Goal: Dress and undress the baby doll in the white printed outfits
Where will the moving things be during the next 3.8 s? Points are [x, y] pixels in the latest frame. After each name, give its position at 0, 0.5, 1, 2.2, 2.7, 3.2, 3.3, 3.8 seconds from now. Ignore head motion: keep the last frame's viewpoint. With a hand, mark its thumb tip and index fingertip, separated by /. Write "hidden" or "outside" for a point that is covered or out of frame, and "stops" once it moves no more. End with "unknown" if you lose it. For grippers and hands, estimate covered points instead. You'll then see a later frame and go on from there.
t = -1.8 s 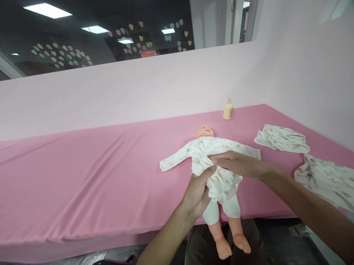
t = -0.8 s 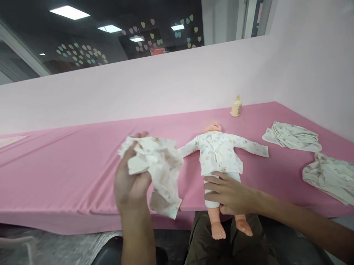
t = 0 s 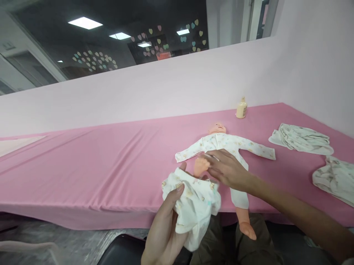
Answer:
white printed baby pants: [194, 202] [196, 208] [193, 220] [199, 216] [197, 214] [203, 205] [208, 199] [210, 189]
baby doll in white printed shirt: [224, 151] [222, 162] [221, 164] [214, 162] [210, 162] [209, 161] [210, 159] [216, 152]
left hand: [185, 185]/[187, 169] [190, 190]/[187, 175] [193, 203]/[194, 187] [195, 209]/[199, 194] [210, 226]/[207, 207] [207, 215]/[202, 224] [205, 214]/[199, 215] [199, 212]/[190, 203]
right hand: [208, 168]/[196, 160] [208, 192]/[193, 199] [190, 235]/[189, 227] [204, 218]/[207, 223] [209, 216]/[209, 222] [214, 195]/[215, 195] [215, 180]/[216, 182] [210, 166]/[209, 160]

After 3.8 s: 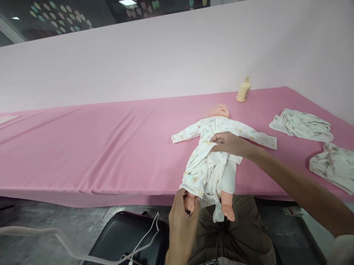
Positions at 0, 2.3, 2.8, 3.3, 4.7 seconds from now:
white printed baby pants: [207, 173] [204, 169] [204, 169] [204, 169] [216, 151]
baby doll in white printed shirt: [218, 137] [215, 126] [217, 125] [217, 125] [226, 121]
left hand: [196, 197]/[186, 188] [203, 112]/[207, 114] [206, 114]/[208, 116] [204, 119]/[202, 119] [213, 123]/[205, 117]
right hand: [209, 151]/[208, 145] [222, 114]/[219, 115] [223, 115]/[221, 115] [224, 116]/[225, 118] [253, 170]/[251, 178]

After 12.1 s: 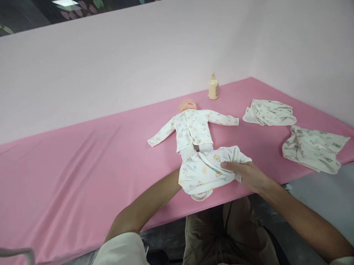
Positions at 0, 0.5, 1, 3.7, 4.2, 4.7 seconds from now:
white printed baby pants: [210, 169] [210, 170] [208, 177] [219, 195] [220, 192] [219, 187]
right hand: [222, 164]/[216, 160] [238, 158]/[232, 153] [214, 170]/[206, 164] [228, 181]/[228, 179] [226, 176]/[224, 174] [223, 163]/[214, 160]

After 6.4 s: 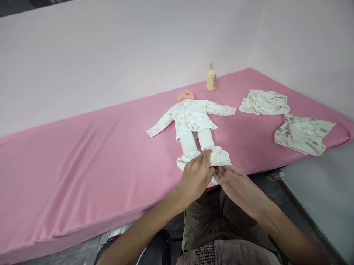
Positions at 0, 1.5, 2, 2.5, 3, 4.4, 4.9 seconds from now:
white printed baby pants: [213, 159] [209, 157] [210, 155] [209, 160] [205, 162] [206, 160] [204, 155]
left hand: [209, 167]/[211, 152] [206, 158]/[209, 146] [207, 150]/[210, 147] [211, 152]/[215, 147] [183, 160]/[186, 157] [179, 155]/[182, 158] [181, 142]/[180, 149]
right hand: [218, 175]/[220, 162] [214, 162]/[214, 147] [218, 156]/[214, 150] [221, 152]/[216, 146] [222, 151]/[219, 153] [215, 146]/[219, 146] [211, 138]/[219, 141]

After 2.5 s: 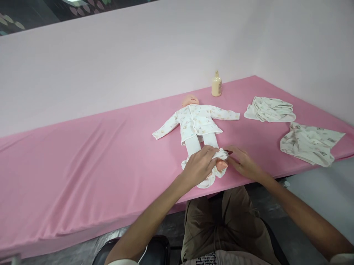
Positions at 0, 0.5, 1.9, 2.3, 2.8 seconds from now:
white printed baby pants: [213, 166] [209, 167] [210, 165] [208, 160] [210, 164]
left hand: [216, 157]/[220, 153] [188, 164]/[190, 161] [184, 159]/[186, 162] [186, 146]/[185, 153] [187, 160]/[185, 160]
right hand: [226, 158]/[221, 152] [226, 157]/[223, 158] [220, 152]/[224, 151] [216, 143]/[223, 146] [218, 148]/[219, 150]

